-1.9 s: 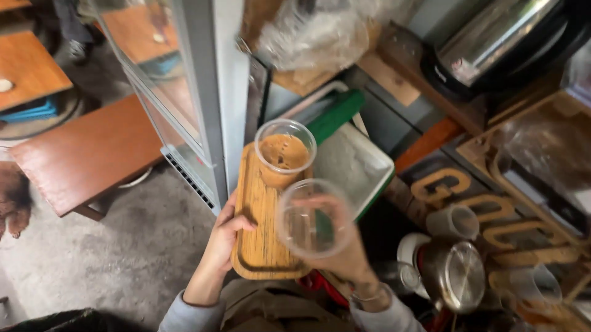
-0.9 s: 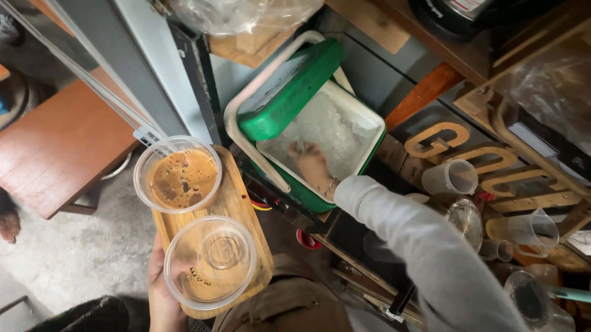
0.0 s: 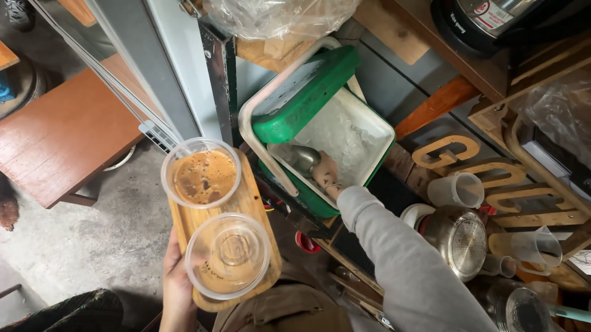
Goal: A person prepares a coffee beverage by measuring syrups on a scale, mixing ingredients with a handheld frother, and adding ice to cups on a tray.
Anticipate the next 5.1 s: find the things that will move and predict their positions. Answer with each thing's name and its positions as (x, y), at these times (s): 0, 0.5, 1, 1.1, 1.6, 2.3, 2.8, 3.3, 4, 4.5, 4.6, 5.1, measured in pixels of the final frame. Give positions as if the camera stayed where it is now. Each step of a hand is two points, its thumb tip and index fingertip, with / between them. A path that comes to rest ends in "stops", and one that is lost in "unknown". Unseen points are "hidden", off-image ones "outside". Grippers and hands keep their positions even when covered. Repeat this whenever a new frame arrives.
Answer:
wooden serving tray: (223, 229) (231, 220) (248, 211) (248, 211) (246, 210) (239, 212) (243, 209) (229, 209) (210, 222) (207, 221) (212, 218) (239, 214)
plastic cup of coffee: (202, 175) (220, 166) (244, 155) (245, 155) (245, 154) (232, 155) (236, 150) (211, 153) (183, 167) (182, 165) (190, 163) (231, 156)
clear plastic cup for ice: (229, 255) (242, 238) (263, 223) (264, 222) (266, 228) (251, 227) (253, 222) (233, 227) (214, 241) (212, 237) (218, 234) (252, 225)
metal ice scoop: (303, 159) (324, 152) (343, 191) (342, 197) (340, 201) (341, 184) (309, 185) (324, 147) (299, 166) (305, 156) (315, 153) (350, 172)
left hand: (207, 255)/(189, 211) (216, 242)/(204, 201) (232, 235)/(213, 188) (233, 233)/(214, 188) (231, 232)/(211, 186) (224, 232)/(209, 188) (227, 223)/(213, 184) (212, 229)/(196, 193) (197, 249)/(171, 210) (191, 241)/(173, 209) (196, 239)/(179, 206) (223, 235)/(201, 195)
right hand: (313, 165)/(314, 163) (344, 154)/(345, 146) (366, 163)/(351, 158) (364, 165)/(347, 166) (361, 169)/(346, 169) (362, 153)/(344, 162) (336, 143)/(310, 138) (334, 137)/(336, 128) (304, 162)/(299, 154) (325, 162)/(320, 149) (330, 163)/(331, 149) (376, 169)/(370, 144)

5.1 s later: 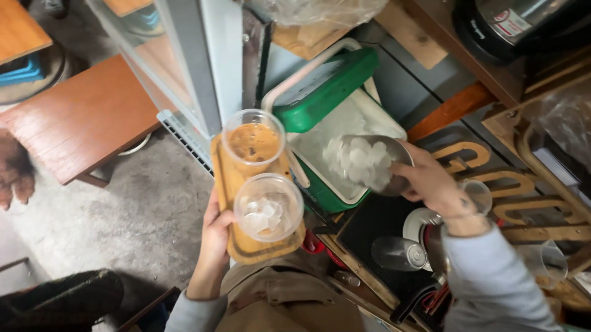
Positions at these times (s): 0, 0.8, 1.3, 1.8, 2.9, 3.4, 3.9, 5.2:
wooden serving tray: (257, 196) (262, 196) (258, 199) (236, 199) hidden outside outside outside
plastic cup of coffee: (254, 140) (265, 141) (255, 146) (224, 145) hidden outside outside outside
clear plastic cup for ice: (268, 208) (276, 212) (266, 216) (233, 220) hidden outside outside outside
metal ice scoop: (368, 163) (348, 189) (365, 163) (318, 152) hidden hidden hidden hidden
green cooler lid: (325, 89) (325, 89) (325, 89) (325, 89) (407, 170) hidden hidden hidden
left hand: (240, 214)/(222, 176) (249, 216)/(232, 170) (239, 222)/(225, 180) (222, 227)/(211, 184) unknown
right hand: (392, 164)/(388, 140) (371, 173)/(352, 158) (383, 160)/(382, 141) (349, 115)/(358, 118) (402, 201)/(441, 192) outside outside outside

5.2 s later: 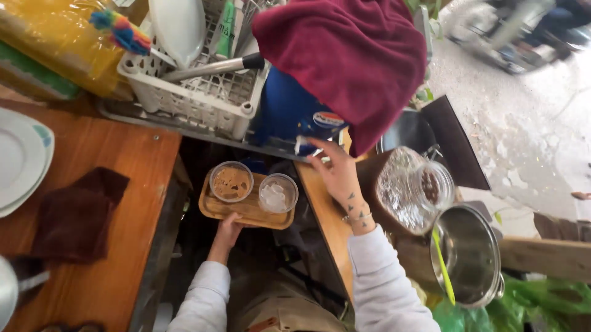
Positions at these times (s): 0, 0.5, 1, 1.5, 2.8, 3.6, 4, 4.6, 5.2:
wooden serving tray: (248, 203) (253, 188) (255, 188) (252, 185) (251, 190) stops
plastic cup of coffee: (232, 183) (241, 177) (242, 180) (243, 177) (247, 183) stops
clear plastic cup for ice: (277, 194) (284, 183) (285, 183) (283, 180) (287, 186) stops
blue water dispenser jug: (309, 97) (309, 97) (309, 97) (306, 92) (300, 106) stops
crimson towel: (351, 57) (351, 57) (351, 57) (334, 46) (339, 101) (336, 101) (336, 101) (338, 102) (341, 102)
left hand: (244, 216)/(242, 199) (249, 201)/(247, 196) (253, 203)/(248, 194) (248, 198)/(247, 191) stops
right hand: (309, 156)/(311, 138) (303, 150)/(301, 147) (300, 155)/(297, 155) (345, 61)/(362, 31) (298, 183)/(356, 134) (299, 182)/(357, 134) (298, 182)/(357, 134) (300, 181)/(359, 134) (304, 183)/(364, 137)

